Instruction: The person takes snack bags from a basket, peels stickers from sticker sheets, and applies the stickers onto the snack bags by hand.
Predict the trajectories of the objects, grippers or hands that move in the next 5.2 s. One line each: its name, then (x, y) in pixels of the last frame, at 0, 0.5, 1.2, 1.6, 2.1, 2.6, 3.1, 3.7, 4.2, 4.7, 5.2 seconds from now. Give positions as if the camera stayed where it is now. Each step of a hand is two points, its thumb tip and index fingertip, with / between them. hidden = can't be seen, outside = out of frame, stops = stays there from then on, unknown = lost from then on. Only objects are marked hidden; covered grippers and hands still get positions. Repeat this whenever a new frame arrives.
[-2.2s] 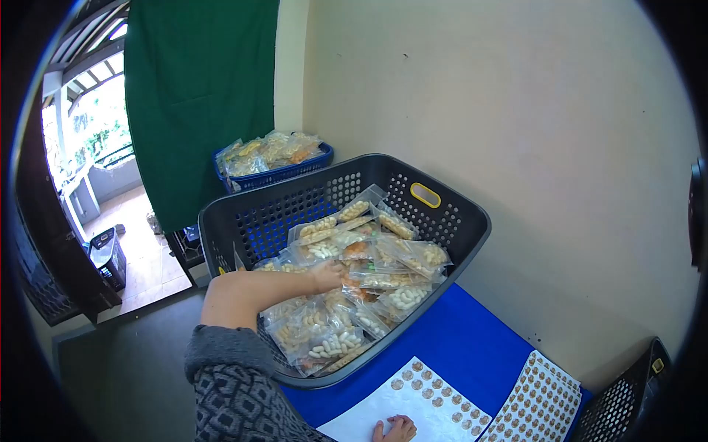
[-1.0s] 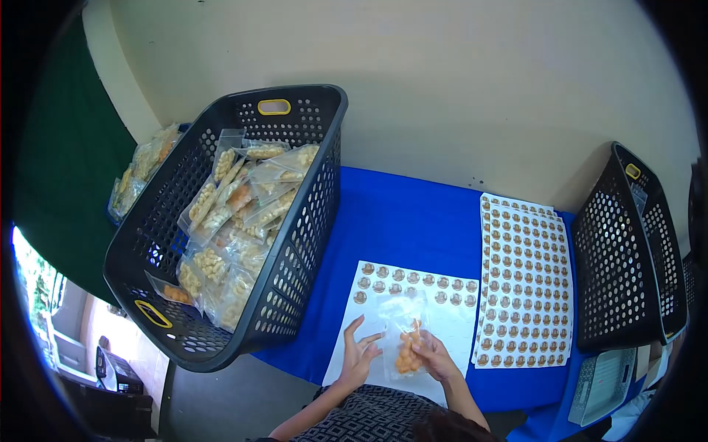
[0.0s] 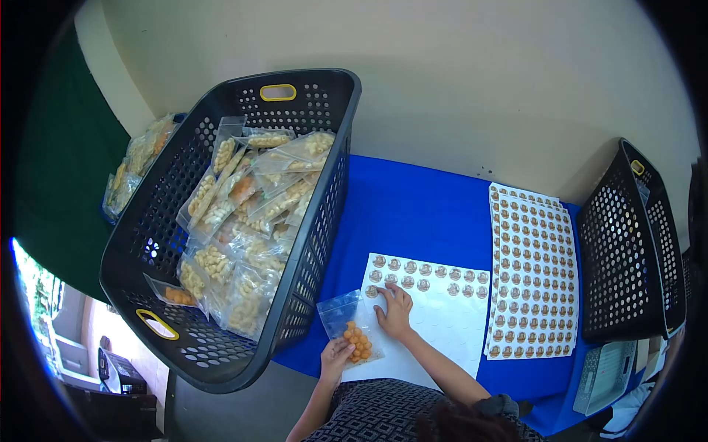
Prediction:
clear bag of orange snacks: (351, 331) (350, 331) (367, 323) (381, 317) (397, 311) (393, 308) (412, 330) (406, 333) (405, 337) (416, 332) (411, 335)
round brown logo sticker: (372, 292) (372, 291) (394, 303) (441, 300) (408, 334) (401, 332) (407, 351) (405, 354) (406, 350) (412, 342) (411, 348)
left hand: (353, 346)/(349, 339) (352, 347)/(347, 339) (371, 343)/(363, 333) (384, 342)/(373, 322) (403, 341)/(394, 324) (399, 338)/(389, 327) (408, 358)/(397, 338) (403, 343)/(398, 346) (402, 344)/(401, 350) (412, 356)/(408, 339) (408, 356)/(396, 333)
right hand: (377, 308)/(382, 289) (374, 295)/(382, 289) (399, 295)/(396, 297) (446, 302)/(452, 292) (416, 338)/(429, 327) (409, 340)/(423, 332) (412, 350)/(412, 335) (412, 345)/(414, 353) (417, 349)/(423, 360) (421, 349)/(421, 358) (412, 364)/(421, 348)

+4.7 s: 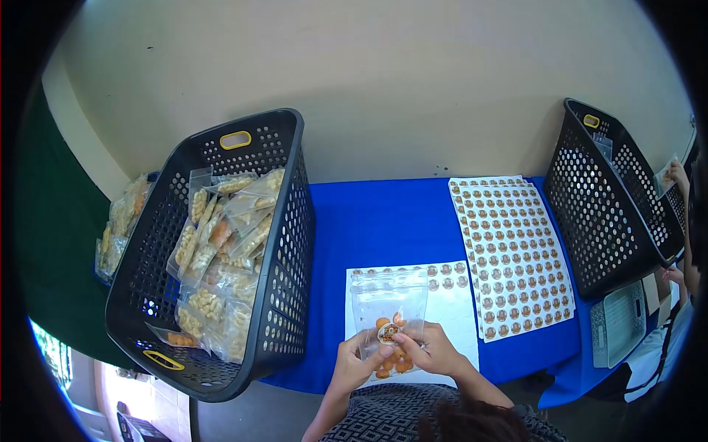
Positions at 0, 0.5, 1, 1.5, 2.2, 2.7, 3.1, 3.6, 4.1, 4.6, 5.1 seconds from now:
clear bag of orange snacks: (389, 324) (385, 328) (387, 328) (390, 329) (399, 359) (398, 320) (392, 344) (390, 352) (380, 321) (400, 349) (579, 216)
round brown logo sticker: (387, 334) (389, 340) (390, 346) (392, 352) (404, 368) hidden hidden hidden hidden (402, 357) (571, 221)
left hand: (390, 347)/(386, 333) (388, 348)/(372, 330) (392, 348)/(377, 318) (397, 354)/(385, 325) (385, 344)/(389, 346) (377, 360)/(365, 316) (376, 343)/(378, 338) (369, 345)/(368, 344) (385, 344)/(369, 318) (394, 347)/(393, 340) (367, 336)/(368, 324)
right hand: (395, 338)/(400, 347) (390, 352)/(396, 337) (390, 351)/(391, 337) (391, 345)/(396, 344) (400, 344)/(397, 339) (415, 325)/(404, 318) (397, 343)/(402, 320) (396, 342)/(396, 339) (393, 350)/(385, 328) (409, 333)/(411, 324) (576, 238)/(575, 229)

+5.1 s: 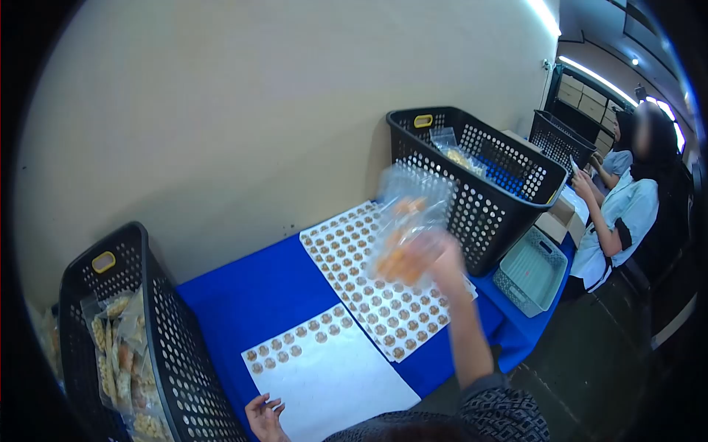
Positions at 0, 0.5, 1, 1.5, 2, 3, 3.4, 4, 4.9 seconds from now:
clear bag of multicolored candies: hidden hidden hidden hidden (101, 363) (302, 381) (282, 385) (277, 386) (277, 393)
round brown logo sticker: (346, 323) (346, 323) (346, 323) (346, 323) (346, 323) (346, 323) (346, 323) (348, 321) (332, 347)
left hand: (266, 408)/(264, 398) outside (137, 385)/(130, 376) (128, 362)/(127, 353) (91, 386)/(88, 376) (312, 409)/(299, 398) (296, 409)/(289, 404) (291, 412)/(283, 406) (287, 416)/(279, 410)
right hand: (411, 251)/(409, 241) (401, 280)/(391, 282) (310, 404)/(304, 399) (317, 393)/(314, 389) (318, 384)/(318, 377) (315, 379)/(310, 379) (349, 317)/(352, 311) (351, 316)/(351, 314) (339, 347)/(339, 345)

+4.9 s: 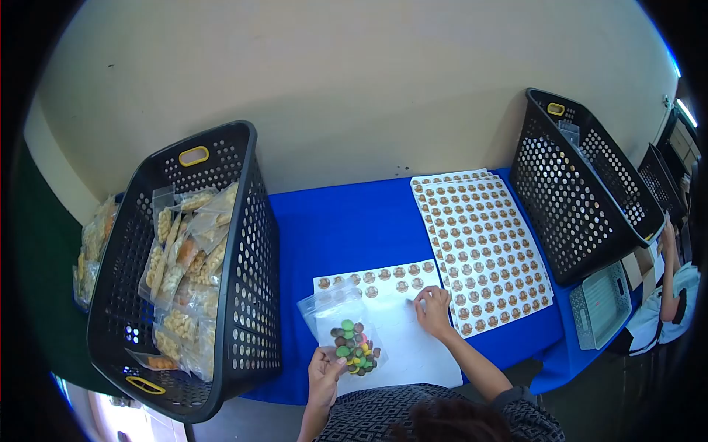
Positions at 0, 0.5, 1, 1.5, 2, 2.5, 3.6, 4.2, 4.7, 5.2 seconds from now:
clear bag of multicolored candies: (344, 331) (357, 332) (359, 337) (360, 342) (362, 345) (361, 344) (370, 346) (371, 349) (361, 360) (360, 361)
round brown logo sticker: (412, 302) (378, 350) (369, 352) (368, 356) (368, 357) (369, 356) (375, 355) (369, 355) (367, 372) hidden
left hand: (344, 359)/(337, 349) (361, 363)/(346, 341) (363, 364)/(349, 340) (365, 362)/(352, 344) (363, 361)/(352, 349) (362, 360)/(353, 348) (366, 358)/(362, 365) (361, 353)/(364, 369) (347, 338)/(349, 333) (358, 350)/(356, 348)
right hand: (419, 303)/(419, 301) (390, 344)/(389, 341) (382, 350)/(384, 346) (382, 355)/(383, 350) (382, 357)/(384, 352) (381, 353)/(385, 348) (380, 351)/(379, 363) (373, 354)/(376, 350) (362, 380)/(365, 365) (368, 359)/(362, 343)

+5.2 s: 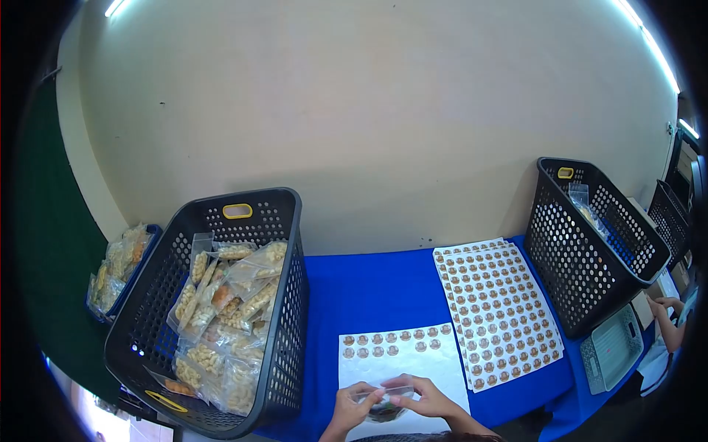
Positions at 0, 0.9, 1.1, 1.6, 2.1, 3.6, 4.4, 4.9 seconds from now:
clear bag of multicolored candies: (383, 402) (392, 387) (383, 383) (392, 407) (394, 408) (372, 415) (389, 403) (392, 402)
left hand: (381, 393)/(379, 392) (364, 388)/(357, 378) (393, 395)/(381, 376) (377, 396)/(380, 394) (383, 398)/(380, 396) (369, 411)/(357, 417) (383, 403)/(380, 398) (381, 391)/(379, 392)
right hand: (392, 398)/(386, 387) (404, 379)/(400, 372) (389, 401)/(380, 376) (393, 398)/(385, 389) (391, 395)/(390, 393) (380, 413)/(370, 401) (391, 404)/(387, 399) (404, 393)/(398, 391)

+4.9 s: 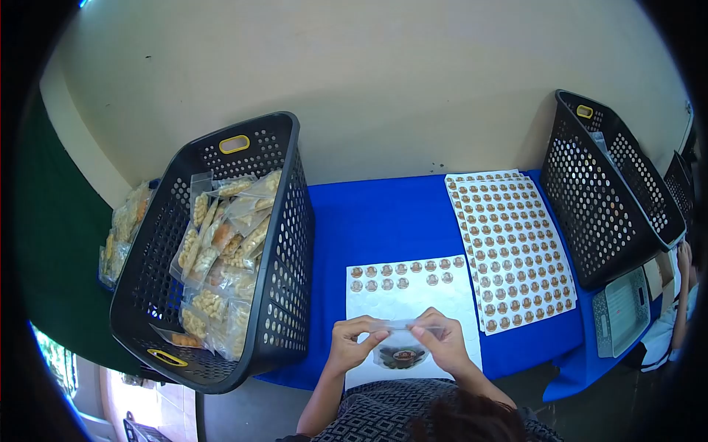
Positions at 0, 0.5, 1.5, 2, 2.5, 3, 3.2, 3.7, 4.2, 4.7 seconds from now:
clear bag of multicolored candies: (399, 345) (401, 342) (644, 195) hidden hidden hidden hidden hidden hidden hidden
clear bag of white oval snacks: hidden hidden hidden hidden (228, 234) (247, 86) (393, 310) (362, 348) (351, 329) (328, 367)
round brown logo sticker: (405, 357) (403, 337) hidden hidden hidden hidden hidden hidden hidden hidden
left hand: (387, 331)/(386, 332) (401, 333)/(393, 324) (356, 411)/(364, 391) (171, 239)/(176, 235) (222, 242)/(218, 229) (216, 170)/(224, 133) (349, 385)/(367, 362) (359, 381)/(328, 338) (358, 345)/(343, 323) (332, 379)/(326, 367)
right hand: (413, 333)/(406, 331) (407, 335)/(405, 330) (651, 181)/(648, 177) (525, 217)/(528, 199) (378, 357)/(375, 342) (387, 325)/(382, 304) (451, 337)/(410, 279) (376, 359)/(373, 336) (450, 277)/(457, 269) (453, 275)/(455, 274)

